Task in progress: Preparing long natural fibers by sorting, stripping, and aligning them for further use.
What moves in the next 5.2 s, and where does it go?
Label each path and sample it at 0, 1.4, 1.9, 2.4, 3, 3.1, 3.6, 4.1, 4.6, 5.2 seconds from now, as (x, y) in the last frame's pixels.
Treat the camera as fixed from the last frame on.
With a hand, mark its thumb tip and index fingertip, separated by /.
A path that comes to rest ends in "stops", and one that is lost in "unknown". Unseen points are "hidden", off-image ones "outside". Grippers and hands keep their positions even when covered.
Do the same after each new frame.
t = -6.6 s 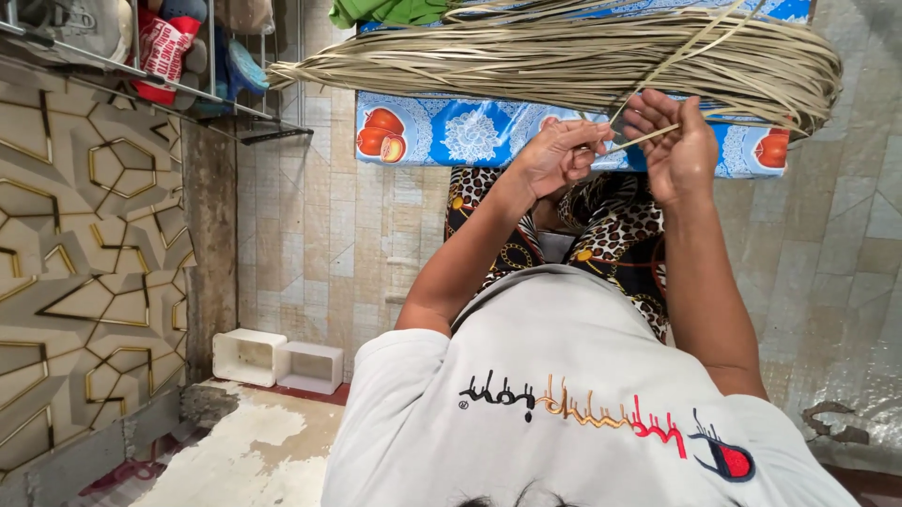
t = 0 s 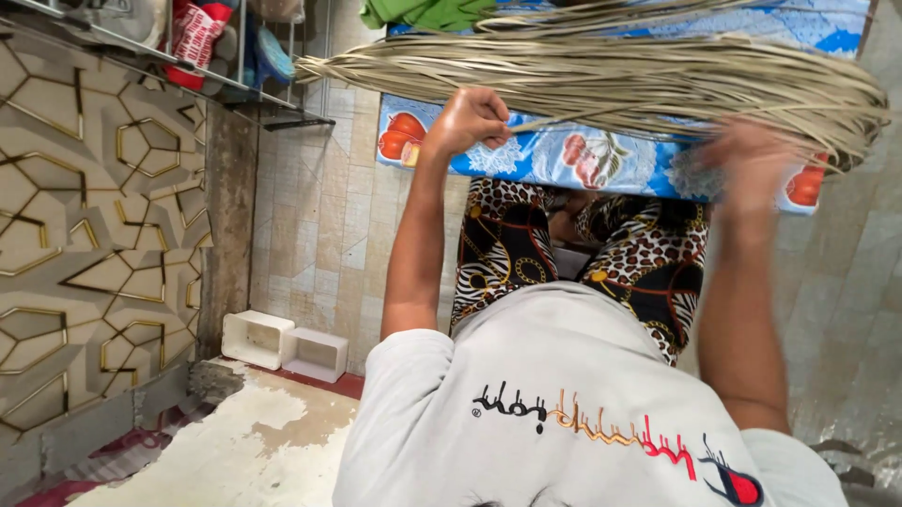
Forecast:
single dried fiber strip: (606, 121) (582, 31) hidden hidden hidden hidden hidden hidden hidden hidden
thin bundle of dried fibers: (620, 14) (620, 14) (620, 14) (637, 9) (634, 0) (633, 32) stops
right hand: (748, 138)/(726, 137) (713, 36)/(708, 27) (560, 261)/(551, 260) (571, 231)/(561, 237) (584, 81)/(599, 32) (572, 86)/(588, 41) (617, 101)/(620, 98) (622, 110)/(627, 113) (617, 94)/(621, 94) (620, 91)/(620, 83)

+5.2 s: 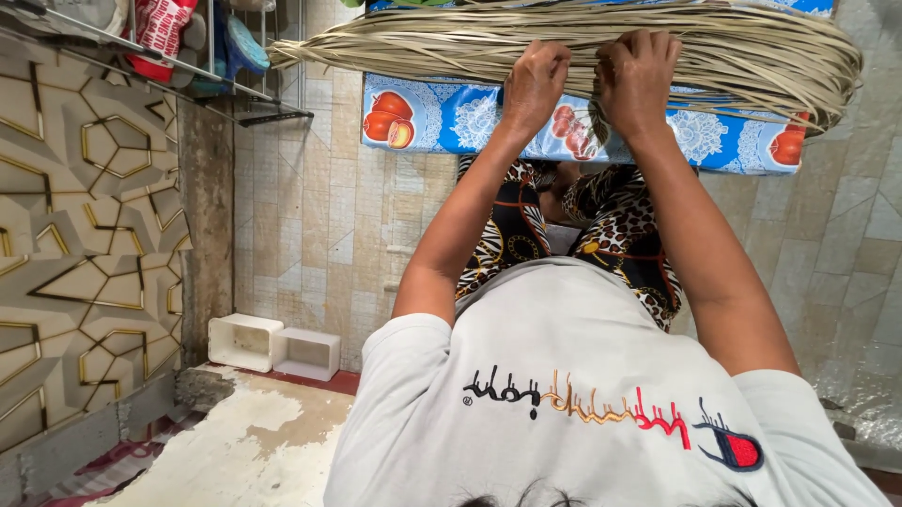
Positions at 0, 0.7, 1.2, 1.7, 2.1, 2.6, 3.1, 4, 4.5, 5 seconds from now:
single dried fiber strip: hidden hidden (602, 56) (600, 60) (600, 56) (615, 52) (739, 23) (636, 4) (663, 29) (699, 36)
left hand: (565, 60)/(566, 59) (590, 55)/(590, 55) (593, 60)/(598, 57) (594, 56)/(592, 58) (580, 48)/(580, 52) (528, 35)/(530, 38) (551, 18)/outside (595, 21)/(599, 21) outside outside
right hand: (603, 60)/(603, 52) (604, 53)/(599, 68) (601, 59)/(604, 66) (604, 59)/(608, 68) (613, 62)/(614, 64) (728, 53)/(735, 54) (887, 68)/(893, 63) (686, 50)/(675, 58) (830, 68)/(828, 68) unknown

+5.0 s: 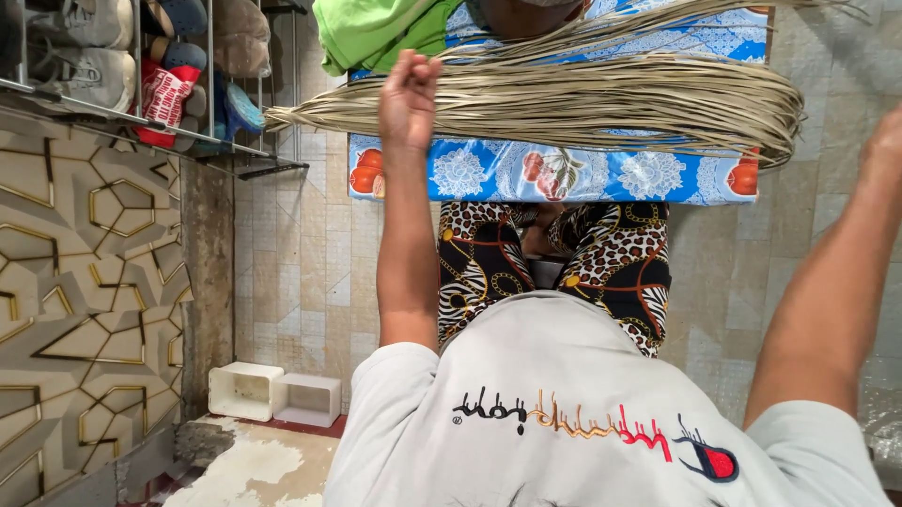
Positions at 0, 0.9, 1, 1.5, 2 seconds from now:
single dried fiber strip: (648, 82) (694, 90) (639, 75) (629, 100) (632, 82)
left hand: (413, 57)/(416, 58) (530, 113)/(536, 113) (536, 111)/(542, 111) (558, 143)/(555, 149) (546, 118)/(537, 125)

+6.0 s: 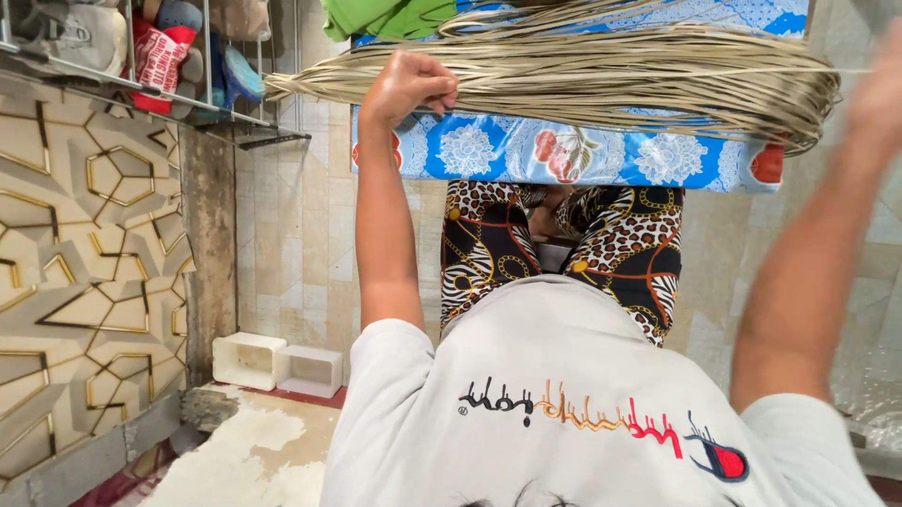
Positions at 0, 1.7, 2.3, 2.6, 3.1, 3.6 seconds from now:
thin bundle of dried fibers: (592, 16) outside outside outside hidden hidden
left hand: (457, 86)/(457, 90) (451, 0)/outside (434, 34)/(435, 35) (472, 79)/(469, 64) (495, 65)/(493, 63) (515, 73)/(515, 59)
right hand: (849, 22)/(843, 24) outside (545, 72)/(551, 29) (549, 86)/(550, 55) (588, 49)/(594, 50) (620, 49)/(618, 38)

